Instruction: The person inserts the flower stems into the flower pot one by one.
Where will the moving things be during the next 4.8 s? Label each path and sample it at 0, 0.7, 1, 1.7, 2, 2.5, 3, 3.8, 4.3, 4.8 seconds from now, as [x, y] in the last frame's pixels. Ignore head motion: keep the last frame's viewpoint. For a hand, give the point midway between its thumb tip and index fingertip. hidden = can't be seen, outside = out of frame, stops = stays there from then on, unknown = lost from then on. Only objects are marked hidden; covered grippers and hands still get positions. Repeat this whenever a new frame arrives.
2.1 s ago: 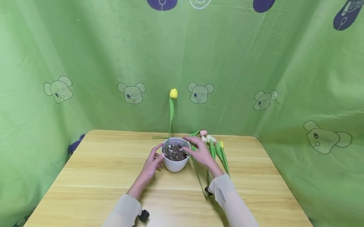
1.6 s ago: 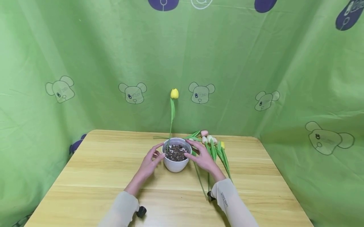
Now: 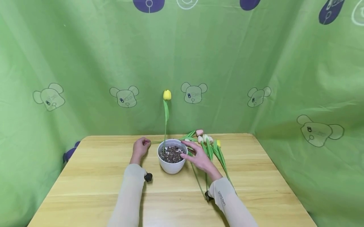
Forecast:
pink tulip: [184, 138] [179, 139] [173, 138] [154, 150] [154, 151] [154, 150] [148, 147] [130, 134] [130, 130] [140, 124]
left hand: [160, 142] [152, 144] [144, 153] [136, 166] [145, 159] [147, 160] [143, 157] [136, 152] [142, 150] [153, 145]

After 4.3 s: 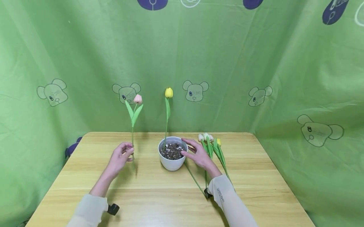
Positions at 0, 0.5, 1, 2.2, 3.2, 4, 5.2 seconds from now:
pink tulip: [133, 126] [142, 120] [151, 115] [171, 114] [179, 115] [180, 117] [177, 116]
left hand: [143, 147] [154, 142] [164, 136] [180, 131] [187, 132] stops

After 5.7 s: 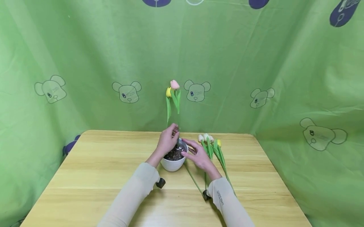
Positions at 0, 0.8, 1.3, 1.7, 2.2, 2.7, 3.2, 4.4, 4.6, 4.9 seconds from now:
left hand: [188, 130] [188, 133] [189, 134] [188, 134] [188, 135] [188, 134] [188, 132] [181, 132] [177, 134] [172, 139]

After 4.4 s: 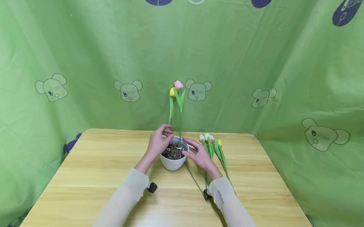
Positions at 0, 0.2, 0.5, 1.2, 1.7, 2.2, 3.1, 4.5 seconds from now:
yellow tulip: [224, 163] [224, 163] [224, 163] [224, 163] [224, 163] [224, 163] [229, 166] [221, 147]
left hand: [182, 131] [178, 133] [173, 138] [171, 147] stops
right hand: [192, 144] [192, 145] [192, 145] [193, 145] [228, 146] [236, 165] [238, 168] [230, 149]

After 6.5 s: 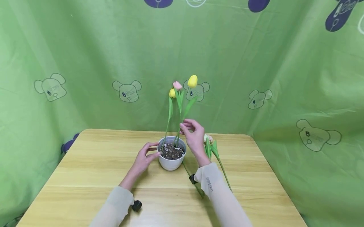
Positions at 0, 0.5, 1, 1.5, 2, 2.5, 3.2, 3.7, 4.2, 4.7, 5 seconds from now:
yellow tulip: [183, 120] [176, 120] [178, 120] [176, 123] [173, 123] stops
right hand: [191, 123] [184, 124] [186, 123] [183, 126] [181, 127] [181, 127] [180, 127] [180, 127] [182, 127] [185, 127] [190, 129]

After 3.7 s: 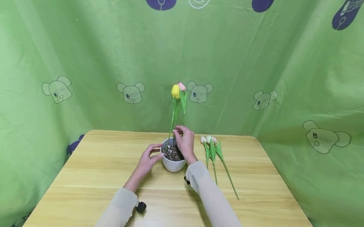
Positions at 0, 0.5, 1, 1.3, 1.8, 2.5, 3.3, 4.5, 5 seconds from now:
pale pink tulip: [223, 160] [223, 160] [223, 160] [223, 160] [223, 160] [223, 160] [226, 161] [228, 142] [220, 135]
right hand: [184, 128] [185, 128] [189, 128] [193, 130] [220, 142] [239, 164] [237, 169] [232, 152] [224, 146]

